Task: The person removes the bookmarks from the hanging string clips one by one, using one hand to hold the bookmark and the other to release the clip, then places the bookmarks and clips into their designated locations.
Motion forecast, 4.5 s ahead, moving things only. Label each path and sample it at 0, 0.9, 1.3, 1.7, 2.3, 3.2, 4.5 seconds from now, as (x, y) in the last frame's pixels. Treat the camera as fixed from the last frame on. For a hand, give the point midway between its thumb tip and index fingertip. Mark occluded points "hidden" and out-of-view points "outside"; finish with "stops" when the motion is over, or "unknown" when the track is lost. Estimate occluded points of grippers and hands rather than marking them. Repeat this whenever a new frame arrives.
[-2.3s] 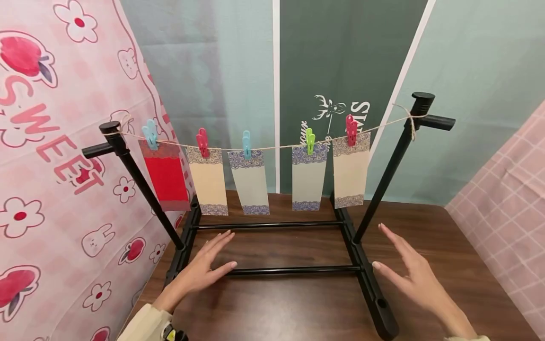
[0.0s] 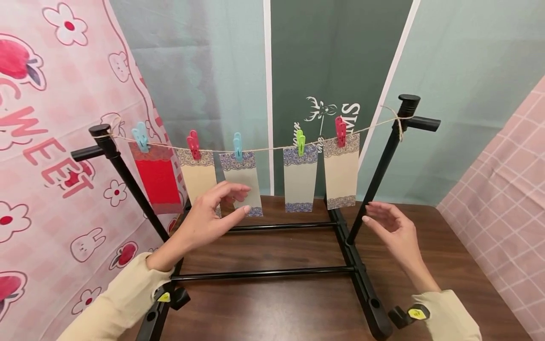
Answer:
left hand: (254, 202) (277, 180) (282, 172) (290, 161) (303, 145) (326, 129) (342, 123)
right hand: (376, 213) (373, 211) (369, 210) (365, 210) (361, 210) (359, 209) (355, 212)

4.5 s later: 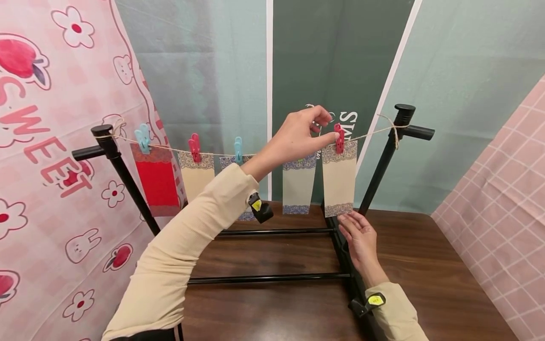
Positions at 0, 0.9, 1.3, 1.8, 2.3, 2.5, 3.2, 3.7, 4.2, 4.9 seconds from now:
cream bookmark with patterned ends: (339, 178) (340, 181) (339, 182) (339, 181) (340, 182) (342, 182) (343, 183) (345, 186) (349, 187) (355, 187)
red plastic clothespin: (339, 138) (340, 140) (340, 139) (340, 137) (339, 135) (339, 133) (339, 130) (341, 127) (334, 132) (321, 138)
left hand: (341, 129) (347, 132) (347, 131) (347, 129) (346, 126) (346, 123) (345, 123) (346, 119) (337, 123) (325, 126)
right hand: (352, 217) (353, 218) (350, 220) (354, 220) (357, 220) (357, 221) (358, 222) (360, 223) (363, 224) (369, 227)

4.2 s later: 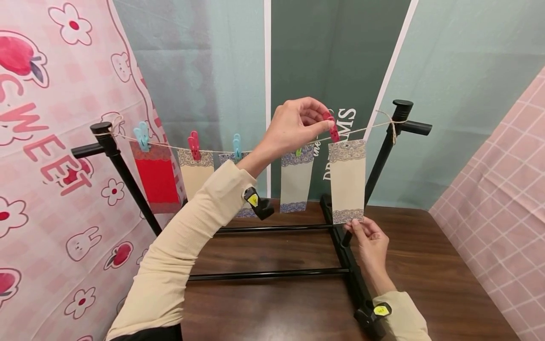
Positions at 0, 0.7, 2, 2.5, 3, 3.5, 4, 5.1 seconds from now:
cream bookmark with patterned ends: (347, 183) (354, 183) (366, 190) (365, 193) (365, 198) (372, 205) (388, 213) (403, 227)
red plastic clothespin: (333, 128) (320, 134) (290, 154) (280, 165) (276, 174) (268, 186) (260, 192) (246, 207)
left hand: (336, 120) (324, 122) (292, 142) (282, 155) (277, 164) (268, 174) (259, 182) (251, 201)
right hand: (362, 220) (368, 223) (381, 235) (384, 238) (388, 242) (396, 249) (408, 259) (420, 273)

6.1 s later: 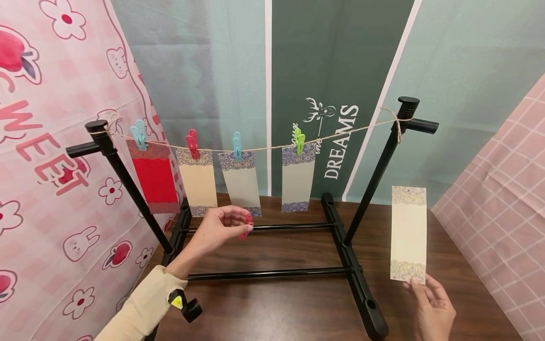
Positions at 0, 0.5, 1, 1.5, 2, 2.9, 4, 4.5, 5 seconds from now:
cream bookmark with patterned ends: (409, 235) (406, 238) (405, 240) (402, 243) (398, 246) (390, 252) (385, 259) (383, 261) (383, 263)
red plastic clothespin: (247, 224) (251, 228) (254, 239) (258, 254) (261, 267) (259, 281) (259, 294) (258, 297) (258, 299)
left hand: (255, 225) (259, 231) (263, 244) (268, 261) (273, 275) (272, 290) (270, 302) stops
right hand: (425, 278) (424, 282) (422, 284) (420, 284) (417, 285) (413, 290) (408, 294) stops

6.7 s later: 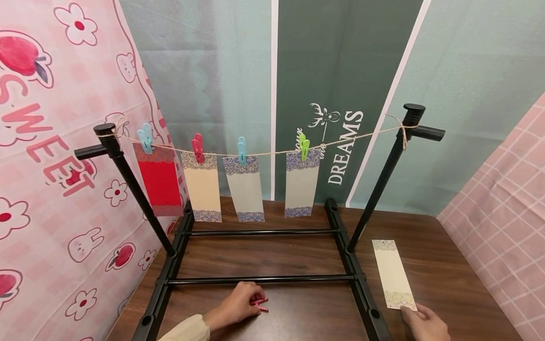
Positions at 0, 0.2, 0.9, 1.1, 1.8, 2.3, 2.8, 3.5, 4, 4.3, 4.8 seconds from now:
left hand: (267, 310) (268, 310) (268, 309) (268, 307) (268, 293) (268, 283) (268, 276) (268, 267) (269, 265) (269, 263) (268, 253)

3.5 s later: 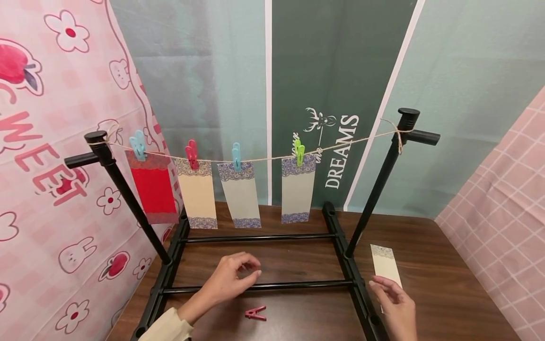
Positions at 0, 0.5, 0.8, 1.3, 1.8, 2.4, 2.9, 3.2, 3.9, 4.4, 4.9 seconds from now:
left hand: (265, 274) (266, 272) (266, 270) (264, 260) (263, 250) (262, 239) (261, 226) (264, 217) (266, 198) (268, 187) (270, 177)
right hand: (381, 284) (374, 282) (370, 281) (367, 276) (359, 269) (354, 262) (348, 256) (345, 253) (340, 241) (336, 237) (333, 233)

